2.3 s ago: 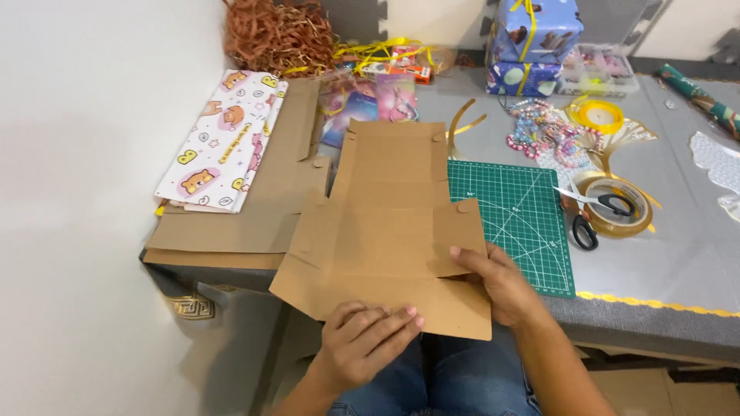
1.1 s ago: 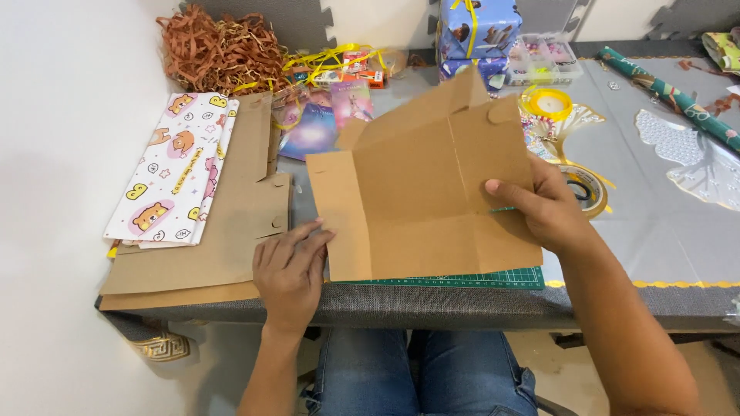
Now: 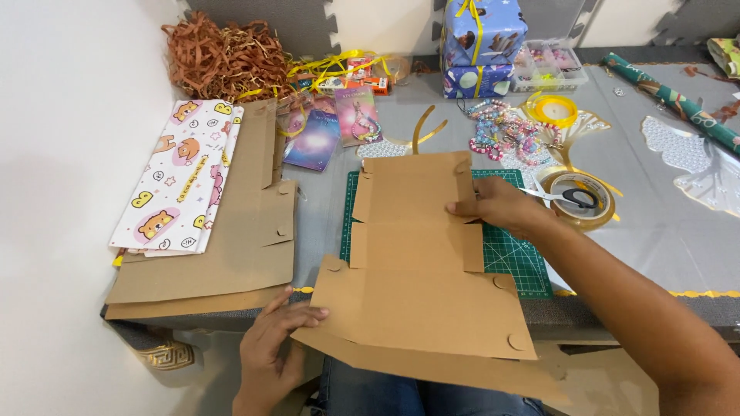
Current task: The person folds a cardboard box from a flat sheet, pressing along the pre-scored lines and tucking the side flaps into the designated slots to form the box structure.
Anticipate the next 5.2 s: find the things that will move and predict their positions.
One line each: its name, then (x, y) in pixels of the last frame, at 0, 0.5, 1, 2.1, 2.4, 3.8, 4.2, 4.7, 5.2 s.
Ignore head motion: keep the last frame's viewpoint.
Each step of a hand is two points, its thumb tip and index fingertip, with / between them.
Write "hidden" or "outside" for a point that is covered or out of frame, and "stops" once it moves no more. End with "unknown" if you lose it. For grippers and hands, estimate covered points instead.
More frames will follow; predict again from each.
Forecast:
brown die-cut cardboard box blank: (419, 275) (412, 204) (415, 211) (411, 199) (409, 198) (400, 193) (399, 196) (398, 273) (399, 277)
left hand: (301, 327)/(316, 323) (329, 268)/(340, 253) (325, 290)/(336, 265) (420, 278)/(414, 242) (413, 293)/(392, 239) (358, 274)/(352, 259) (341, 287)/(331, 262) (350, 353)/(361, 325) (332, 350)/(349, 324)
right hand: (448, 208)/(444, 201) (459, 135)/(476, 110) (521, 286)/(472, 230) (443, 274)/(415, 250) (431, 311)/(414, 244) (427, 263)/(428, 222) (454, 243)/(453, 246) (499, 326)/(495, 333) (500, 318)/(484, 262)

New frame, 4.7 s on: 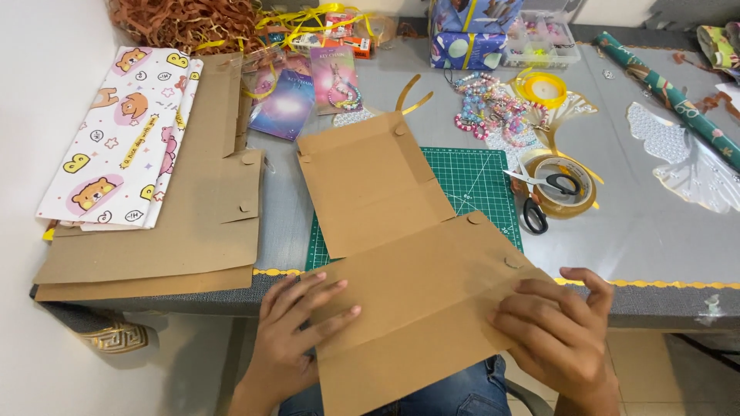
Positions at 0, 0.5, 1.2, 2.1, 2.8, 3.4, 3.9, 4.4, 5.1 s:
brown die-cut cardboard box blank: (399, 257) (398, 261) (402, 272) (382, 203) (383, 202) (407, 206) (393, 270) (389, 247) (401, 221)
left hand: (345, 340)/(357, 310) (326, 336)/(343, 309) (343, 363)/(358, 276) (381, 253)/(387, 219) (336, 253)/(303, 214) (342, 236)/(256, 182) (290, 308)/(306, 328) (326, 185)/(293, 144) (338, 154)/(342, 138)
right hand: (505, 315)/(499, 322) (502, 305)/(485, 247) (483, 296)/(449, 260) (401, 266)/(393, 221) (434, 307)/(445, 215) (458, 247)/(502, 195) (470, 261)/(466, 240) (469, 202)/(455, 210) (431, 153)/(447, 128)

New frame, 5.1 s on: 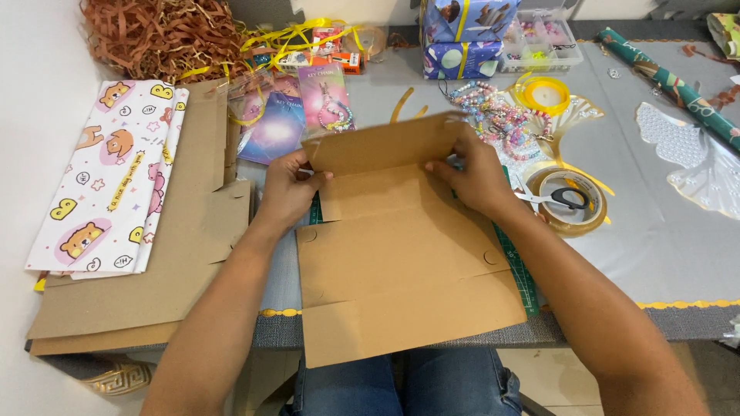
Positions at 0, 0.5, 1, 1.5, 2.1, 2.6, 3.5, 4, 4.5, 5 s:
brown die-cut cardboard box blank: (399, 237) (400, 266) (401, 262) (398, 261) (401, 255) (404, 255) (400, 248) (399, 255) (400, 243) (392, 237)
left hand: (330, 172)/(333, 156) (317, 182)/(345, 190) (385, 220)/(388, 186) (378, 218)/(359, 180) (382, 237)/(358, 183) (378, 244)/(364, 180) (391, 178)/(388, 177) (370, 179)/(376, 190) (347, 163)/(345, 170) (322, 156)/(331, 160)
right hand: (425, 165)/(441, 139) (441, 166)/(429, 180) (385, 214)/(385, 180) (376, 231)/(408, 169) (415, 239)/(430, 170) (419, 246)/(413, 185) (393, 181)/(397, 178) (397, 177)/(406, 187) (430, 156)/(446, 161) (444, 145)/(447, 151)

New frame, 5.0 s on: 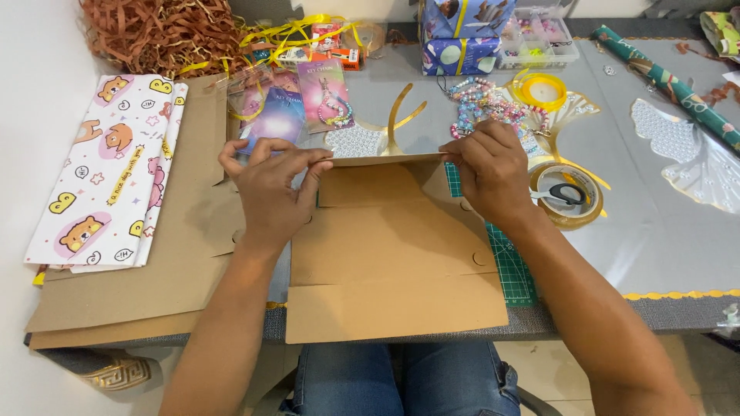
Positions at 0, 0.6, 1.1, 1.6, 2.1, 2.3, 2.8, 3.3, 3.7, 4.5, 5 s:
brown die-cut cardboard box blank: (391, 237) (400, 253) (403, 258) (362, 168) (362, 165) (369, 176) (400, 190) (419, 193) (418, 193) (419, 200) (414, 199)
left hand: (320, 155)/(329, 160) (364, 202)/(334, 136) (330, 168)/(333, 182) (217, 145)/(236, 149) (230, 144)/(188, 95) (239, 181)/(238, 152) (330, 284)/(309, 244) (298, 289)/(315, 270) (315, 280)/(313, 271) (324, 289)/(336, 281) (353, 307)/(341, 267)
right hand: (442, 145)/(446, 151) (444, 158)/(449, 138) (459, 147)/(486, 119) (393, 291)/(398, 243) (390, 291)/(383, 253) (397, 280)/(410, 258) (429, 222)/(400, 220) (403, 251)/(403, 244) (379, 274)/(374, 253) (394, 275)/(365, 259) (360, 296)/(356, 264)

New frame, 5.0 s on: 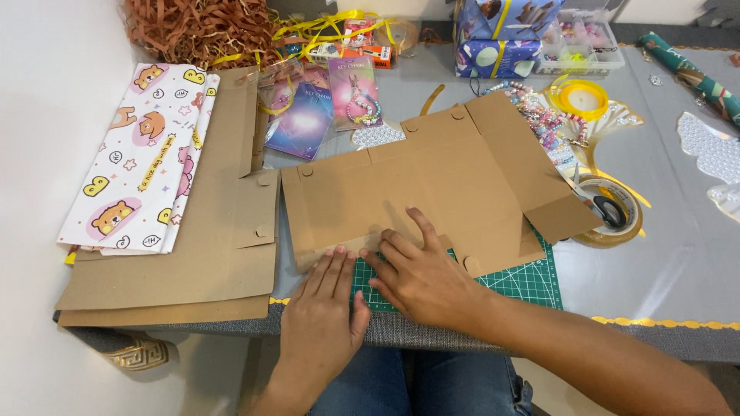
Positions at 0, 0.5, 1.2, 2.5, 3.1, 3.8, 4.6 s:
brown die-cut cardboard box blank: (428, 191) (431, 188) (430, 187) (435, 174) (429, 172) (432, 171) (428, 178)
left hand: (361, 294)/(351, 253) (346, 296)/(343, 264) (360, 303)/(323, 253) (424, 283)/(411, 220) (417, 267)/(405, 218) (417, 253)/(386, 219) (358, 163)/(358, 137)
right hand: (368, 283)/(365, 252) (377, 265)/(379, 251) (386, 266)/(375, 252) (421, 224)/(430, 207) (447, 226)/(424, 226) (435, 197)/(433, 212) (415, 145)/(403, 128)

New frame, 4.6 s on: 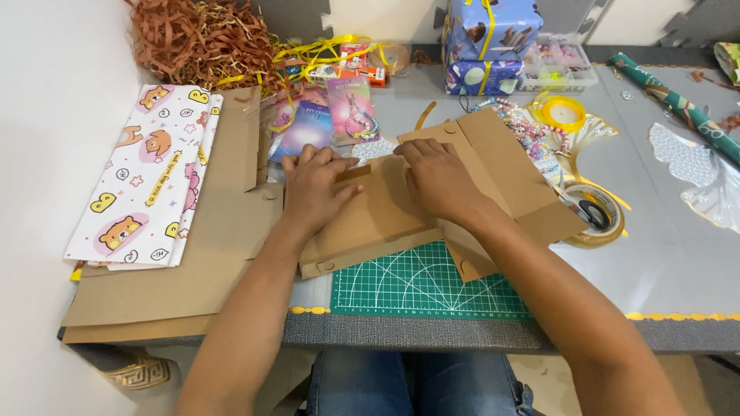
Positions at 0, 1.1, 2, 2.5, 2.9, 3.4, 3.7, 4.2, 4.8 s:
left hand: (358, 189)/(357, 165) (359, 190)/(373, 183) (358, 192)/(369, 187) (374, 199)/(373, 180) (379, 188)/(374, 180) (379, 187)/(374, 183) (341, 175)/(345, 179) (352, 190)/(350, 188) (361, 175)/(362, 175)
right hand: (412, 172)/(400, 155) (394, 185)/(385, 180) (407, 176)/(412, 178) (398, 191)/(391, 190) (398, 190)/(391, 186) (404, 188)/(391, 189) (401, 193)/(387, 192) (386, 171)/(380, 170) (381, 186)/(386, 174)

